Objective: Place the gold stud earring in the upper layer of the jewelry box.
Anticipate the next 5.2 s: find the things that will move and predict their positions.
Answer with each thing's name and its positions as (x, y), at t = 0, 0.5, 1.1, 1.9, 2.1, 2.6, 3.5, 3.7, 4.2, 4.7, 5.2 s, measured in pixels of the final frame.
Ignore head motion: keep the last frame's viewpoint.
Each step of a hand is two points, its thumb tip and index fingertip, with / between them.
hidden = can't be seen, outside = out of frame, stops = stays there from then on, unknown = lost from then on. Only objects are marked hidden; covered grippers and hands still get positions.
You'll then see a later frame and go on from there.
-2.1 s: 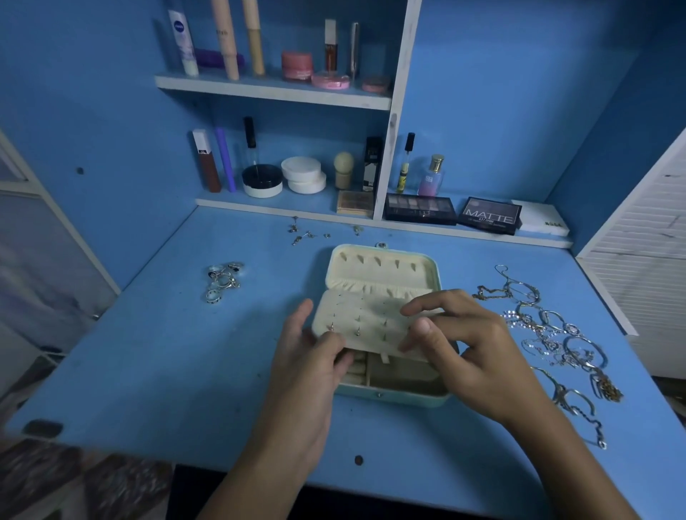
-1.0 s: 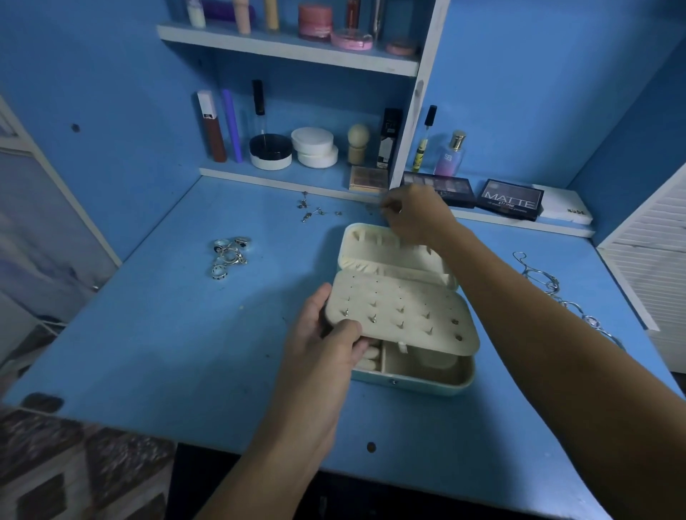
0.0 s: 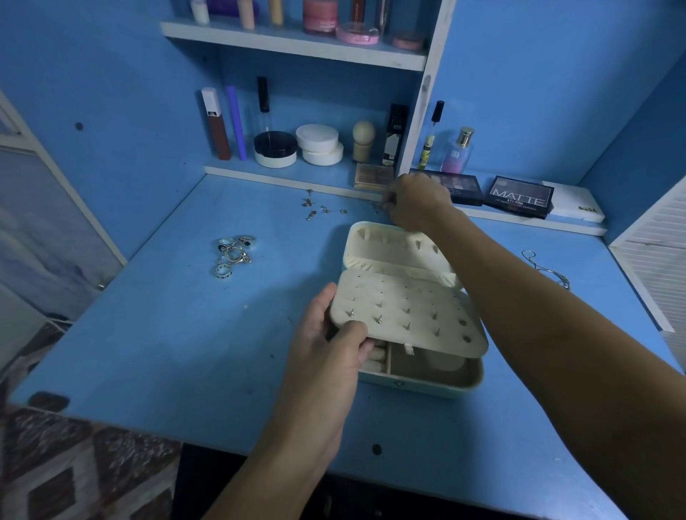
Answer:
tiny earring back: hidden hidden hidden (378, 198) (369, 205) (370, 250) (372, 267) (371, 265) (363, 276) (354, 288) hidden
left hand: (362, 323)/(361, 285) (363, 324)/(364, 288) (364, 324)/(374, 288) (364, 321)/(385, 293) (364, 320)/(384, 292) (365, 322)/(388, 301) (363, 319)/(383, 287) (363, 322)/(375, 286) (363, 320)/(381, 287) (362, 321)/(384, 290) (361, 324)/(380, 298)
right hand: (391, 203)/(386, 204) (398, 202)/(390, 192) (390, 197)/(389, 197) (390, 202)/(381, 199) (381, 209)/(375, 209) (378, 254)/(374, 253) (382, 269)/(372, 269) (381, 264)/(369, 265) (370, 275)/(360, 276) (361, 280)/(356, 289) (354, 285)/(349, 292)

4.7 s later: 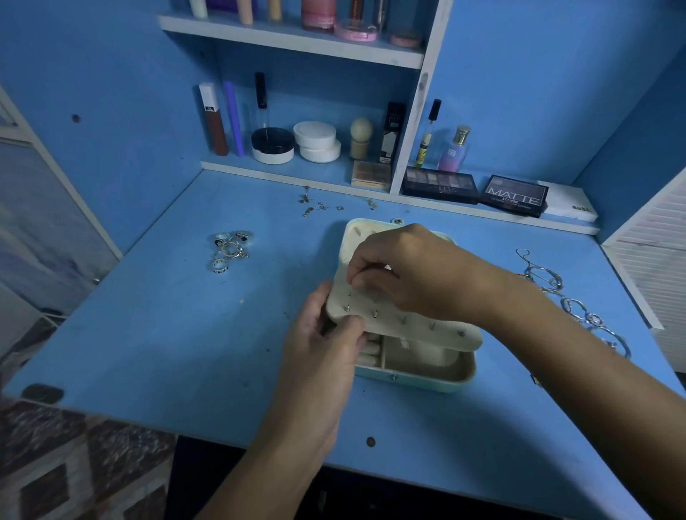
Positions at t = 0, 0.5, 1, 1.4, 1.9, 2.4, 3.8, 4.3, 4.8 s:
cream earring panel of jewelry box: (403, 313) (403, 315) (402, 316) (403, 315) (403, 317) (405, 310) (405, 242) (400, 251) (395, 253)
left hand: (357, 315)/(380, 283) (356, 319)/(375, 291) (358, 319)/(375, 288) (363, 318)/(377, 287) (358, 320)/(375, 284) (360, 311)/(355, 274) (355, 232)/(357, 210) (353, 241)/(357, 222) (339, 216)/(344, 219)
right hand: (357, 275)/(351, 284) (350, 280)/(345, 287) (347, 285)/(344, 290) (352, 284)/(349, 290) (349, 284)/(346, 291) (356, 279)/(349, 278) (426, 214)/(428, 209) (412, 229)/(417, 224) (410, 232)/(417, 228)

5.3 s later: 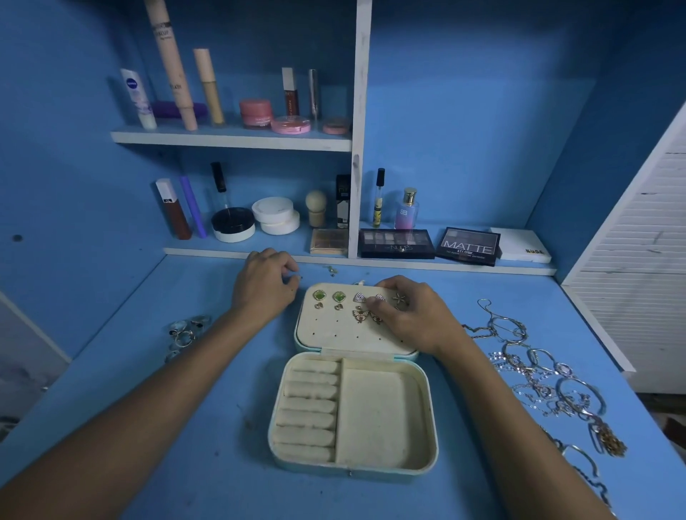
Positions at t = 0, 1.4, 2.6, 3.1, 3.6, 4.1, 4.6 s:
gold stud earring: hidden hidden (299, 298) (308, 304) (313, 316) stops
left hand: (294, 277)/(293, 271) (297, 272)/(299, 271) (294, 304)/(298, 292) (302, 312)/(307, 300) (310, 323)/(311, 314) stops

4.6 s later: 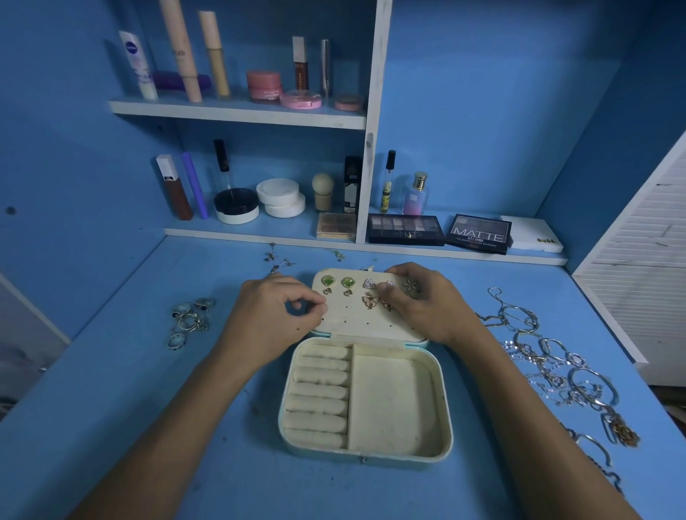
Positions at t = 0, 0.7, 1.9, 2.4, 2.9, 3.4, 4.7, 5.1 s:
cream earring panel of jewelry box: (364, 308) (364, 307) (371, 294) (368, 312) (363, 374) (365, 378) stops
left hand: (320, 312)/(322, 304) (322, 310)/(325, 305) (338, 314)/(327, 290) (350, 334)/(299, 289) (315, 366)/(290, 328) (325, 388)/(320, 347) (324, 388)/(316, 343) (325, 388)/(320, 353)
right hand: (378, 283)/(386, 276) (379, 280)/(387, 272) (390, 274)/(395, 256) (403, 297)/(398, 285) (412, 358)/(395, 393) (409, 312)/(392, 352) (341, 253)/(342, 257) (350, 253)/(349, 260)

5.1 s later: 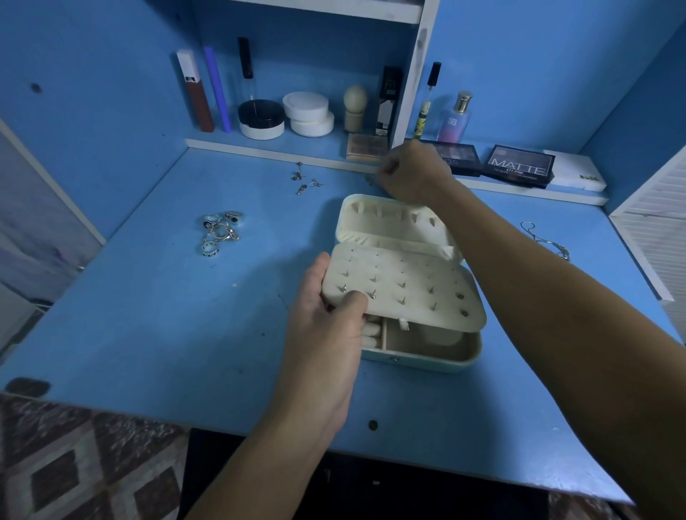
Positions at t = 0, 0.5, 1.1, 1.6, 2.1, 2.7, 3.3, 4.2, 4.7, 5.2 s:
tiny earring back: hidden (378, 171) (370, 192) (369, 208) (361, 212) (354, 244) (346, 253) hidden hidden hidden
left hand: (365, 293)/(367, 255) (364, 295)/(370, 259) (362, 295)/(348, 240) (362, 293)/(371, 255) (361, 291)/(377, 260) (364, 294)/(349, 242) (371, 291)/(367, 246) (367, 300)/(379, 257) (368, 297)/(381, 259) (369, 298)/(380, 264)
right hand: (383, 176)/(380, 185) (393, 169)/(381, 170) (383, 195)/(373, 193) (379, 212)/(372, 212) (369, 210)/(363, 215) (362, 245)/(354, 246) (355, 247)/(349, 254) (355, 251)/(348, 256) (351, 246)/(349, 256) (349, 251)/(350, 260)

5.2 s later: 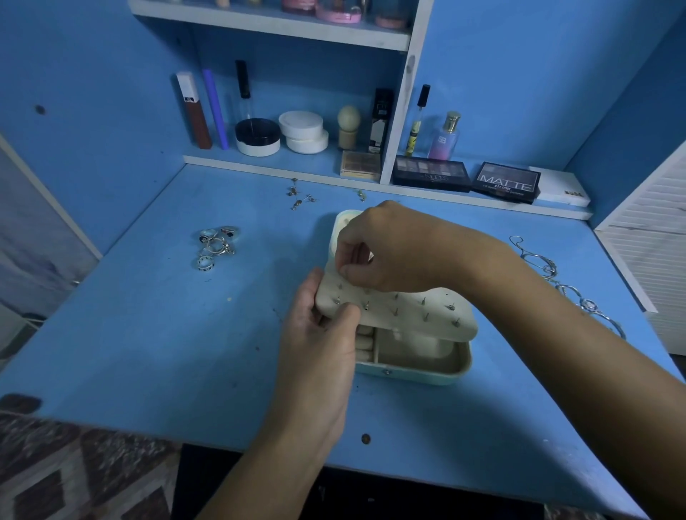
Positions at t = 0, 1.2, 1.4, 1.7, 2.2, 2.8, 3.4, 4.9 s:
cream earring panel of jewelry box: (396, 301) (403, 274) (402, 254) (403, 233) (398, 228) (394, 242) (388, 243) (387, 244)
left hand: (361, 311)/(371, 278) (345, 263)/(342, 250) (340, 253)/(346, 231) (349, 239)/(339, 210) (339, 216)/(346, 202) (339, 228)/(342, 219) (302, 177)/(308, 180) (290, 168)/(298, 167)
right hand: (342, 265)/(343, 274) (405, 228)/(407, 244) (432, 217)/(429, 233) (437, 206)/(436, 214) (424, 193)/(421, 197) (416, 214)/(417, 219) stops

